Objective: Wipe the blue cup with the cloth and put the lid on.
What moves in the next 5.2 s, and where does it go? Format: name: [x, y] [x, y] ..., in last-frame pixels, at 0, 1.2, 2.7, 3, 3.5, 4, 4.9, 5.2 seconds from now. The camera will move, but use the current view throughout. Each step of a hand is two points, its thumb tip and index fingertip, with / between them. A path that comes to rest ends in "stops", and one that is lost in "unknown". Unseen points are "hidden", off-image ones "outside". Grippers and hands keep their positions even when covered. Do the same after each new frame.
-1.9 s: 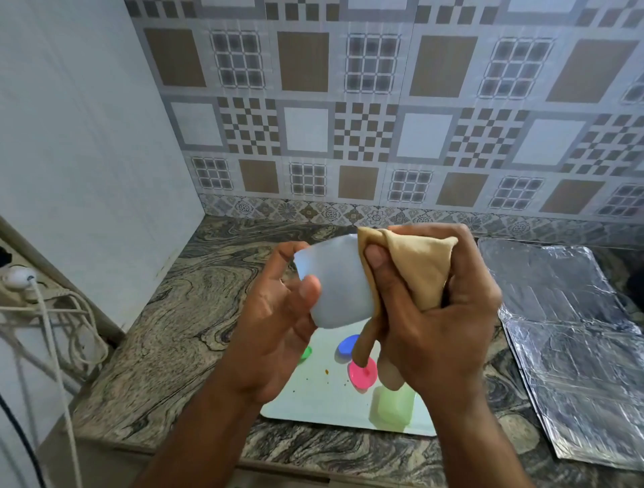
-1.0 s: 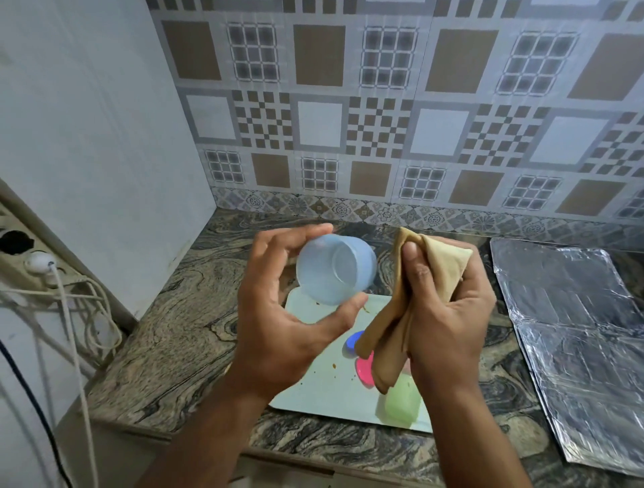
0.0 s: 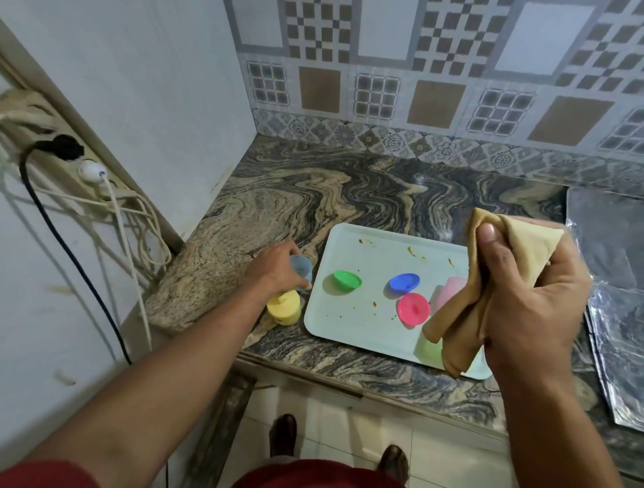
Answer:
tan cloth: [488, 272] [599, 345] [533, 241] [498, 252] [499, 252] [516, 255] [522, 225] [557, 238]
blue spouted lid: [404, 283] [420, 245] [432, 241] [438, 248] [442, 236] [457, 223] [461, 267] [456, 246]
left hand: [313, 287]/[298, 258] [401, 243]/[407, 244] [401, 243]/[403, 239] [409, 241]/[427, 246] [412, 216]/[425, 219] [452, 246]/[456, 215] [460, 268]/[471, 261] [430, 244]/[454, 239]
right hand: [491, 227]/[503, 234] [602, 303]/[612, 305] [537, 201]/[563, 212] [472, 224]/[499, 218] [484, 221]/[501, 215] [495, 228]/[529, 232] [487, 196]/[524, 210] [556, 198]/[571, 208]

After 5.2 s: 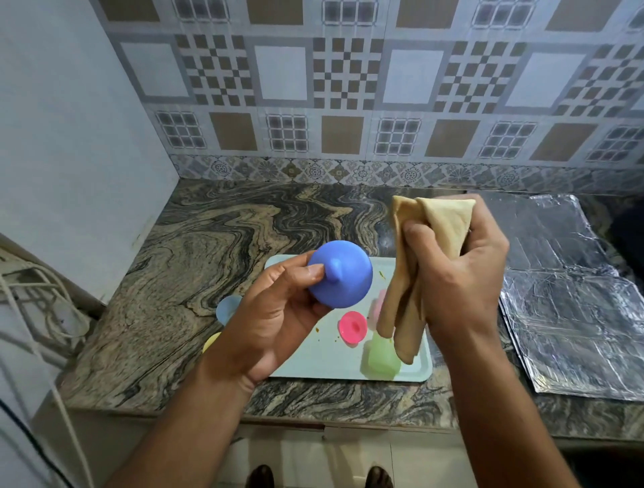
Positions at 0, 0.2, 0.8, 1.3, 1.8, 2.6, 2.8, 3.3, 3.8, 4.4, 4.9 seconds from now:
tan cloth: [423, 252] [411, 265] [385, 278] [392, 263] [393, 263] [395, 279] [392, 283] [384, 286] [354, 304] [353, 312] [430, 311]
blue spouted lid: [340, 274] [335, 273] [335, 246] [339, 275] [342, 252] [353, 261] [352, 263] [310, 259] [225, 300] [228, 310] [232, 310]
left hand: [320, 275]/[343, 266] [320, 270]/[342, 260] [347, 264]/[340, 251] [339, 278]/[350, 270] [333, 252]/[352, 243] [331, 256]/[349, 237] [336, 267]/[343, 242] [308, 262]/[302, 250] [227, 299]/[220, 296] [231, 308]/[225, 305] [236, 308]/[230, 299]
right hand: [413, 219]/[428, 224] [390, 237]/[413, 236] [367, 252]/[394, 259] [370, 242]/[394, 235] [377, 235]/[391, 230] [382, 236]/[382, 231] [382, 238]/[384, 234] [380, 240]/[387, 243] [342, 266]/[354, 268] [342, 272]/[353, 271] [425, 272]/[438, 272]

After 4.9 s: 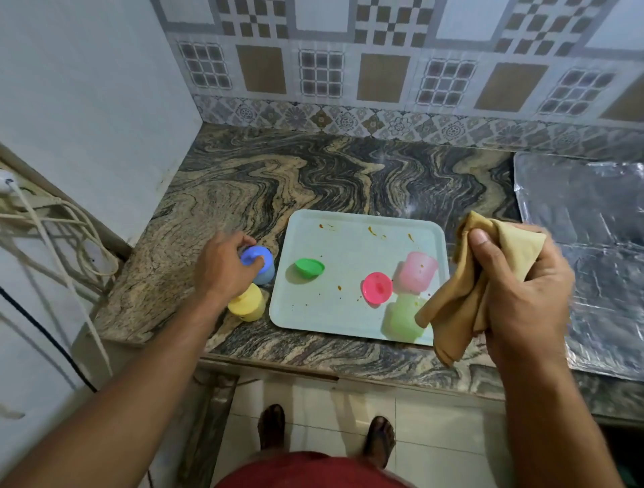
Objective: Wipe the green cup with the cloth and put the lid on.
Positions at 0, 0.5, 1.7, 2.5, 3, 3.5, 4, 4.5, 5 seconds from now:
tan cloth: [478, 277] [526, 324] [524, 243] [547, 183] [480, 202] [532, 211] [534, 175] [514, 209] [527, 178]
translucent green cup: [406, 317] [406, 317] [439, 188] [441, 177] [413, 175] [424, 149] [430, 166] [403, 150] [424, 187]
left hand: [260, 260]/[254, 250] [400, 337]/[410, 287] [453, 237]/[429, 143] [449, 231]/[399, 137] [442, 230]/[415, 135] [430, 209]/[373, 121] [430, 223]/[405, 133] [422, 213]/[366, 115] [433, 242]/[397, 133]
right hand: [477, 233]/[494, 234] [531, 274]/[548, 277] [471, 215]/[534, 207] [512, 128]/[554, 141] [438, 193]/[475, 171] [484, 178]/[538, 163] [484, 146]/[528, 133] [470, 175]/[511, 160] [481, 137]/[521, 134]

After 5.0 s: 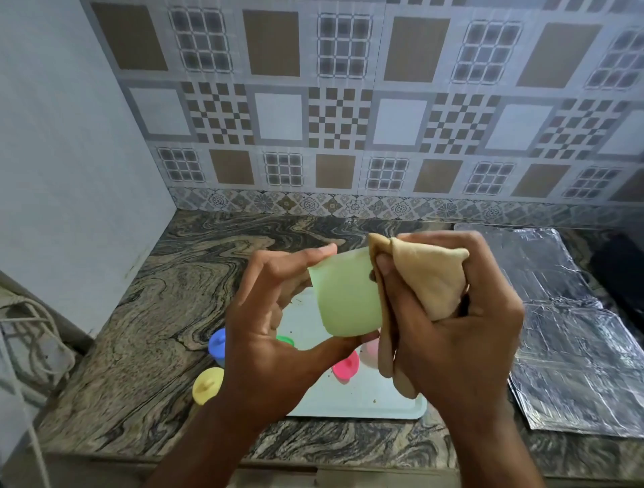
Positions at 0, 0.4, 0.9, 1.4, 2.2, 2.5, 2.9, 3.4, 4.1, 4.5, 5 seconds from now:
tan cloth: [418, 282] [406, 313] [440, 299] [409, 311] [411, 319] [427, 282] [413, 312] [405, 292] [393, 297] [415, 307] [383, 302]
translucent green cup: hidden hidden hidden hidden hidden hidden hidden hidden hidden [353, 284] [333, 287]
left hand: [368, 328]/[327, 249] [354, 313]/[307, 237] [349, 311]/[297, 243] [359, 318]/[317, 243] [359, 312]/[318, 247] [358, 330]/[327, 255] [345, 310]/[331, 241] [346, 294]/[357, 267] [353, 311]/[332, 245] [316, 291]/[333, 250] [304, 266]/[346, 262]
right hand: [383, 253]/[408, 251] [371, 291]/[396, 278] [412, 267]/[433, 267] [377, 287]/[399, 280] [372, 298]/[396, 291] [397, 254]/[417, 259] [381, 286]/[403, 285] [386, 259]/[399, 268] [364, 293]/[374, 277] [389, 286]/[403, 281] [363, 272]/[371, 276]

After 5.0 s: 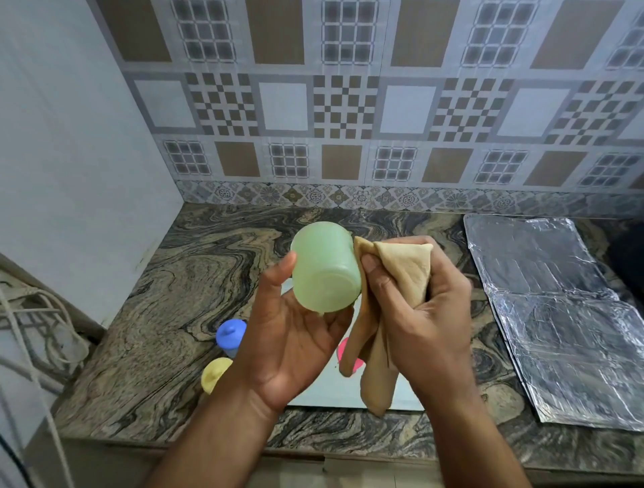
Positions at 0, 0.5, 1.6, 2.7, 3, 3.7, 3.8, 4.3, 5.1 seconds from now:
tan cloth: [389, 292] [383, 299] [387, 317] [421, 338] [402, 330] [371, 310] [375, 301] [384, 316] [419, 300]
translucent green cup: [326, 267] [304, 268] [224, 295] [243, 310] stops
green spouted lid: hidden hidden hidden [298, 311] [315, 293] [329, 330] [340, 347] [335, 324] [389, 264]
left hand: [307, 255]/[351, 252] [300, 259]/[334, 250] [251, 309]/[237, 282] [292, 308]/[293, 309] [293, 291]/[301, 284] [319, 310]/[323, 316] [329, 324]/[333, 330] [327, 298]/[335, 304] [386, 340]/[371, 323]
right hand: [369, 262]/[377, 265] [363, 271]/[377, 274] [375, 285]/[384, 289] [407, 303]/[419, 305] [386, 305]/[397, 303] [348, 298]/[358, 290] [349, 287]/[363, 283] [360, 298]/[365, 286] [431, 258]/[437, 251]

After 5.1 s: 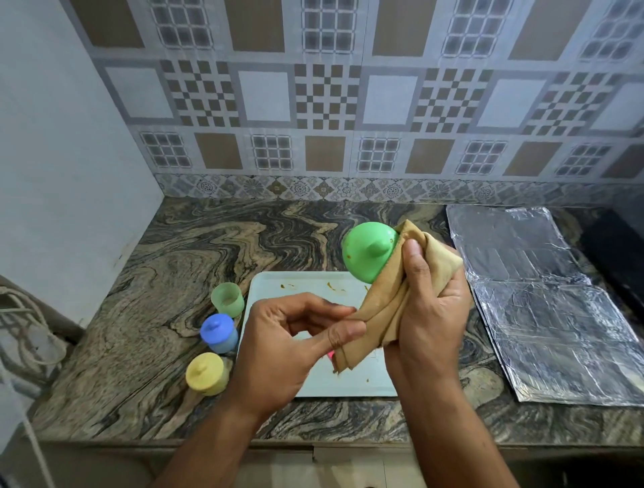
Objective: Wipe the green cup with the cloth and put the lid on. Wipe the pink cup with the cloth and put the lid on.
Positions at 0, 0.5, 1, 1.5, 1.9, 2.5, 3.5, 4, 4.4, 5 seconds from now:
tan cloth: [399, 287] [387, 297] [401, 291] [399, 285] [393, 289] [381, 274] [379, 305] [377, 303] [364, 315] [364, 315]
green spouted lid: [369, 252] [345, 269] [346, 286] [335, 291] [338, 276] [336, 299] [342, 281] [273, 265] [221, 285] [226, 293]
left hand: [367, 326]/[353, 311] [344, 289]/[352, 279] [339, 299]/[339, 308] [319, 289]/[323, 295] [329, 279]/[337, 260] [329, 293]/[348, 283] [325, 282]/[321, 277] [261, 263]/[259, 263] [219, 284]/[211, 281] [227, 292]/[219, 289]
right hand: [411, 245]/[417, 238] [387, 266]/[397, 266] [376, 263]/[398, 262] [380, 255]/[391, 252] [371, 265]/[391, 263] [358, 242]/[371, 252] [370, 262]/[374, 262] [379, 266]/[378, 263] [362, 272]/[362, 270] [363, 275]/[365, 277]

